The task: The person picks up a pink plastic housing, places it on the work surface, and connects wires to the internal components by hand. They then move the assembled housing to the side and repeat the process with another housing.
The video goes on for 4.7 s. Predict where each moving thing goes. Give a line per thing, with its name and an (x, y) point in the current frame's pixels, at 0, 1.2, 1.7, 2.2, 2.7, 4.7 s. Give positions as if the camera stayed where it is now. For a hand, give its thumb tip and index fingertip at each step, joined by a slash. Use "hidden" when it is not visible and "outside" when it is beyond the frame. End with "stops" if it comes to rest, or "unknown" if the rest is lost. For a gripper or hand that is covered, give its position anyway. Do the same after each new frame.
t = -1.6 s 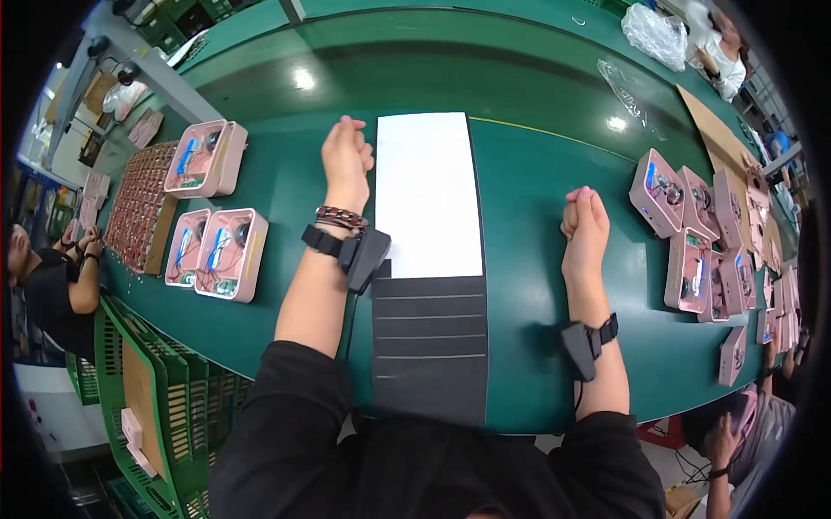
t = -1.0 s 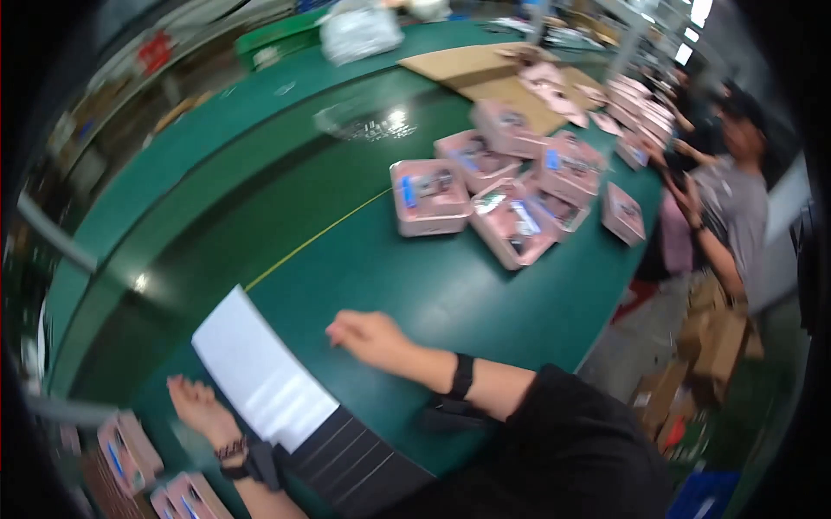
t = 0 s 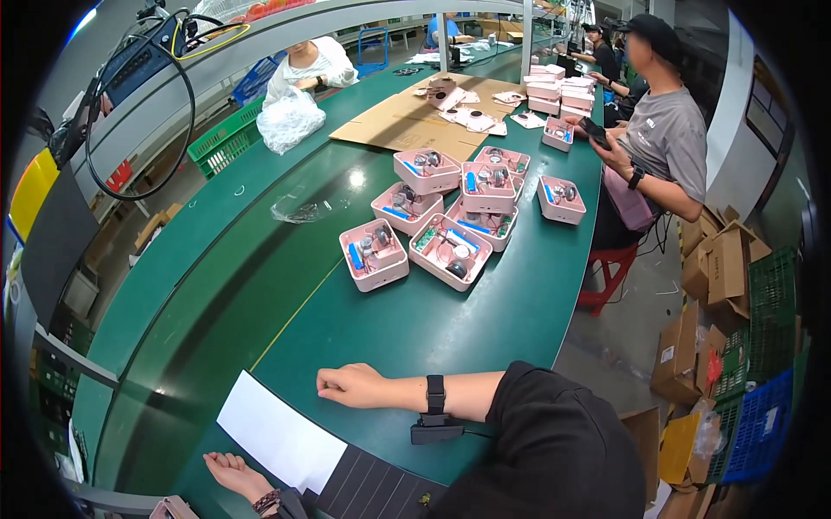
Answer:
left hand: (201, 454)/(213, 455) (557, 330)/(560, 329) (579, 318)/(584, 318) (594, 336)/(598, 337) (592, 325)/(596, 326) (594, 317)/(597, 321)
right hand: (320, 394)/(323, 390) (612, 455)/(605, 460) (626, 446)/(622, 450) (627, 463)/(627, 462) (630, 452)/(627, 457) unknown

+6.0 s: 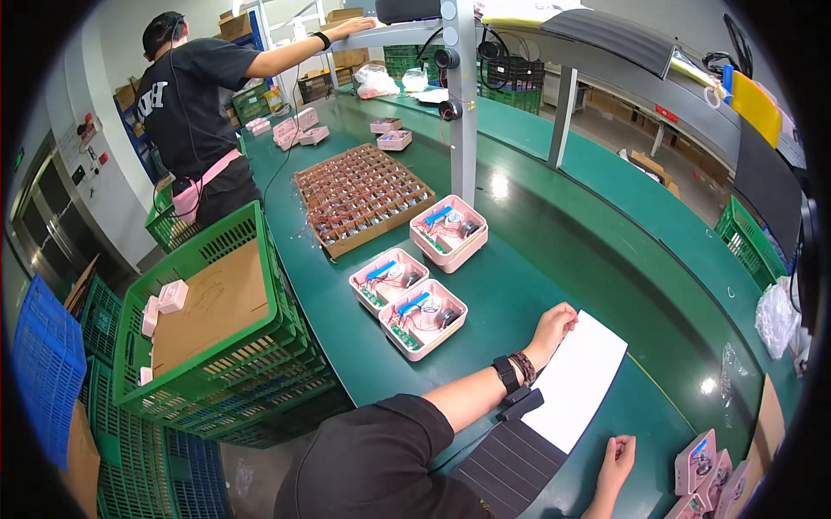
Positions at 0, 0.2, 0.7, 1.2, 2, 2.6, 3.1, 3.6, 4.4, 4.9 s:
right hand: (612, 440)/(613, 444) (612, 439)/(613, 443) (620, 442)/(619, 448) (604, 458)/(606, 458) (618, 442)/(617, 447) (615, 444)/(614, 449) (614, 448)/(613, 451) (614, 448)/(612, 452) (607, 448)/(609, 449) (590, 423)/(595, 426)

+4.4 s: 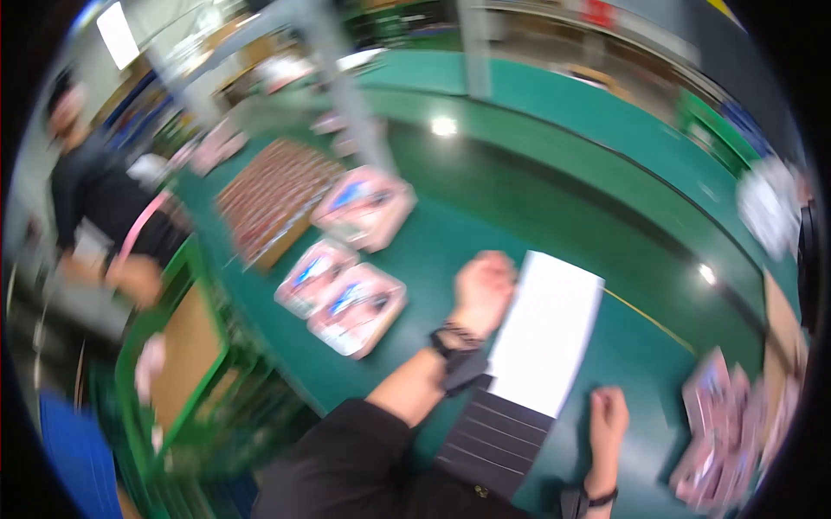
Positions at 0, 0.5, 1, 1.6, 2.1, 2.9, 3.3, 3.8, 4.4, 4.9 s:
pink plastic housing with electronics: (296, 141) (296, 141) (296, 141) (296, 141) (296, 141) (296, 141) (296, 141) (296, 141) (497, 182) (428, 232)
pink plastic housing with electronics: (283, 129) (283, 129) (283, 129) (283, 129) (283, 129) (283, 129) (283, 129) (283, 129) (283, 129) (463, 155)
left hand: (484, 258)/(486, 260) (453, 241)/(453, 249) (446, 229)/(448, 241) (450, 235)/(447, 246) (450, 238)/(446, 247) (474, 261)/(476, 259) (475, 266)/(475, 263) (489, 261)/(487, 260) (503, 211)/(490, 192) (473, 267)/(459, 263)
right hand: (591, 396)/(593, 397) (562, 379)/(568, 379) (559, 368)/(565, 370) (558, 373)/(564, 376) (560, 377)/(565, 379) (582, 394)/(585, 394) (587, 397)/(590, 399) (590, 392)/(592, 395) (593, 387)/(596, 389) (487, 182)/(484, 151)

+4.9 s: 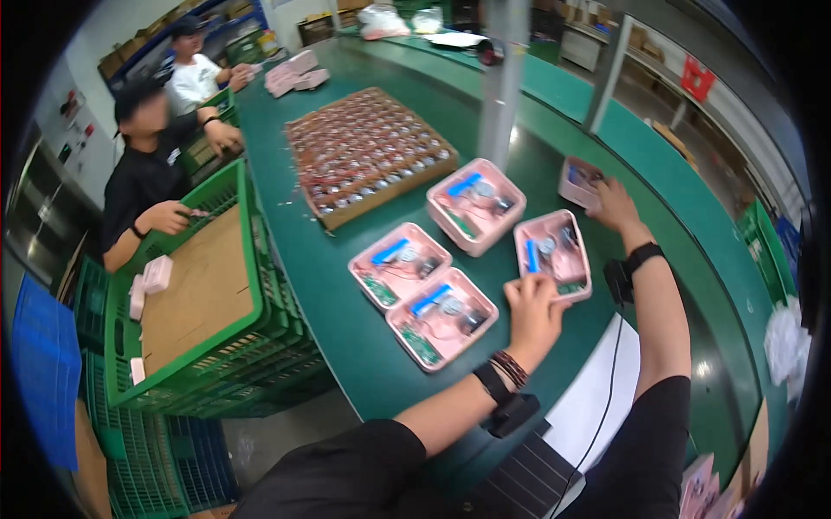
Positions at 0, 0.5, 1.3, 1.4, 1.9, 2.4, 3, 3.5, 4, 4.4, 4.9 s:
pink plastic housing with electronics: (553, 257) (556, 254) (545, 330) (554, 331) (625, 383) (599, 365) (539, 294) stops
pink plastic housing with electronics: (583, 184) (630, 206) (627, 482) (631, 482) (665, 467) (660, 447) (613, 366) (652, 466) (652, 466) (652, 466) (643, 459)
left hand: (564, 301)/(553, 293) (569, 299)/(560, 286) (509, 352)/(513, 337) (512, 356)/(515, 346) (578, 404)/(587, 392) (554, 385)/(569, 373) (504, 304)/(510, 287) (513, 433)/(560, 393) (511, 445)/(565, 382) (511, 443)/(567, 379) (517, 435)/(573, 397)
right hand: (589, 217)/(595, 187) (634, 237)/(635, 215) (584, 503)/(585, 497) (586, 501)/(588, 497) (626, 475)/(633, 472) (610, 456)/(616, 451) (573, 378)/(573, 361) (595, 460)/(609, 452) (537, 416)/(547, 415) (539, 415)/(550, 412) (670, 456)/(698, 442)

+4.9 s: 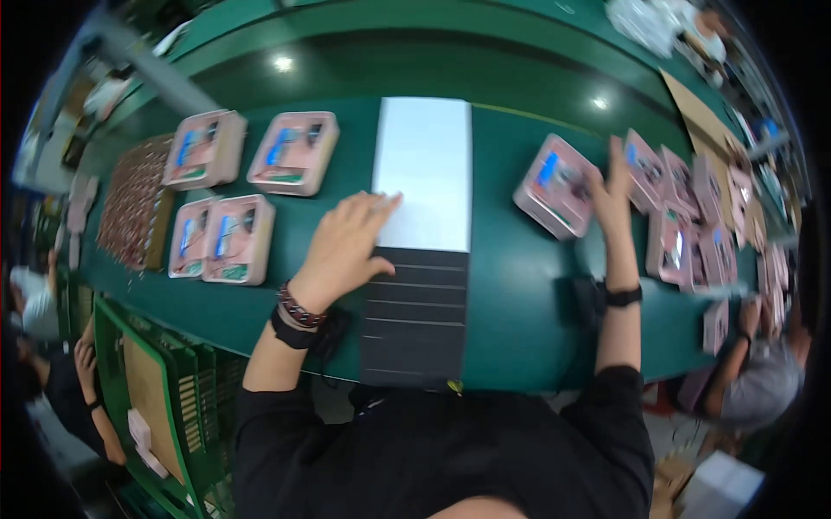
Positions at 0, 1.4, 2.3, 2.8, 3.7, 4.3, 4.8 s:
pink plastic housing with electronics: (558, 187) (505, 257) (505, 256) (506, 256) (511, 257) (514, 256) (518, 256)
small black tape strip: hidden (521, 195) (512, 240) (507, 264) (510, 266) (512, 263) hidden
left hand: (391, 266)/(394, 194) (495, 261)/(500, 252) (487, 268)/(486, 267) (487, 267)/(486, 266) (494, 272)/(494, 270) (498, 274)/(496, 268) (498, 265)/(495, 264)
right hand: (582, 165)/(600, 132) (501, 269)/(519, 204) (510, 270)/(510, 228) (504, 273)/(508, 235) (516, 276)/(522, 267) (513, 269)/(521, 261) (510, 270)/(516, 262)

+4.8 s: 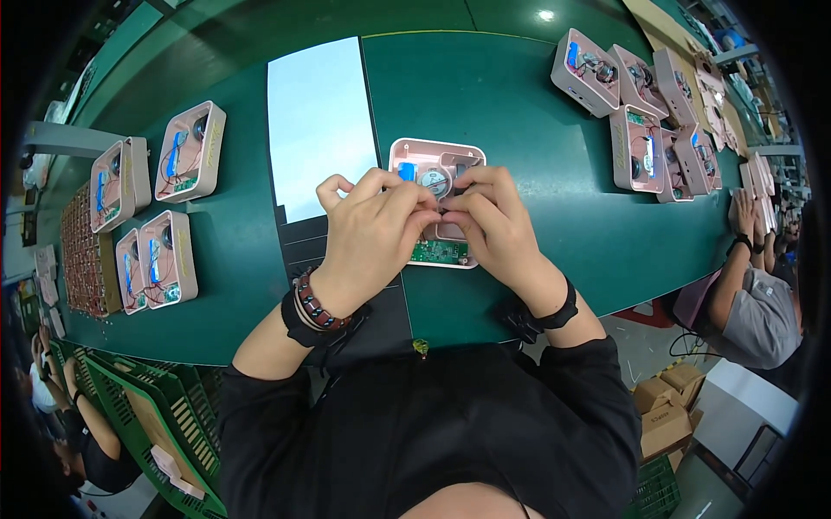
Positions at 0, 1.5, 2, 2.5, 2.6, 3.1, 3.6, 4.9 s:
pink plastic housing with electronics: (190, 151) (190, 151) (190, 151) (190, 151) (191, 147) (197, 134) (414, 160) (500, 143)
pink plastic housing with electronics: (438, 202) (442, 209) (441, 208) (443, 203) (460, 216) (681, 241) (693, 246) (693, 246)
left hand: (430, 211)/(424, 210) (427, 228)/(421, 228) (426, 225)/(426, 227) (319, 167)/(311, 138) (249, 139)/(233, 108) (218, 158)/(196, 136) (439, 212)/(437, 188) (279, 183)/(283, 151)
right hand: (449, 212)/(453, 202) (449, 236)/(454, 228) (452, 234)/(454, 225) (443, 275)/(433, 228) (464, 279)/(461, 234) (675, 266)/(696, 241) (468, 162)/(470, 120) (294, 216)/(292, 206)

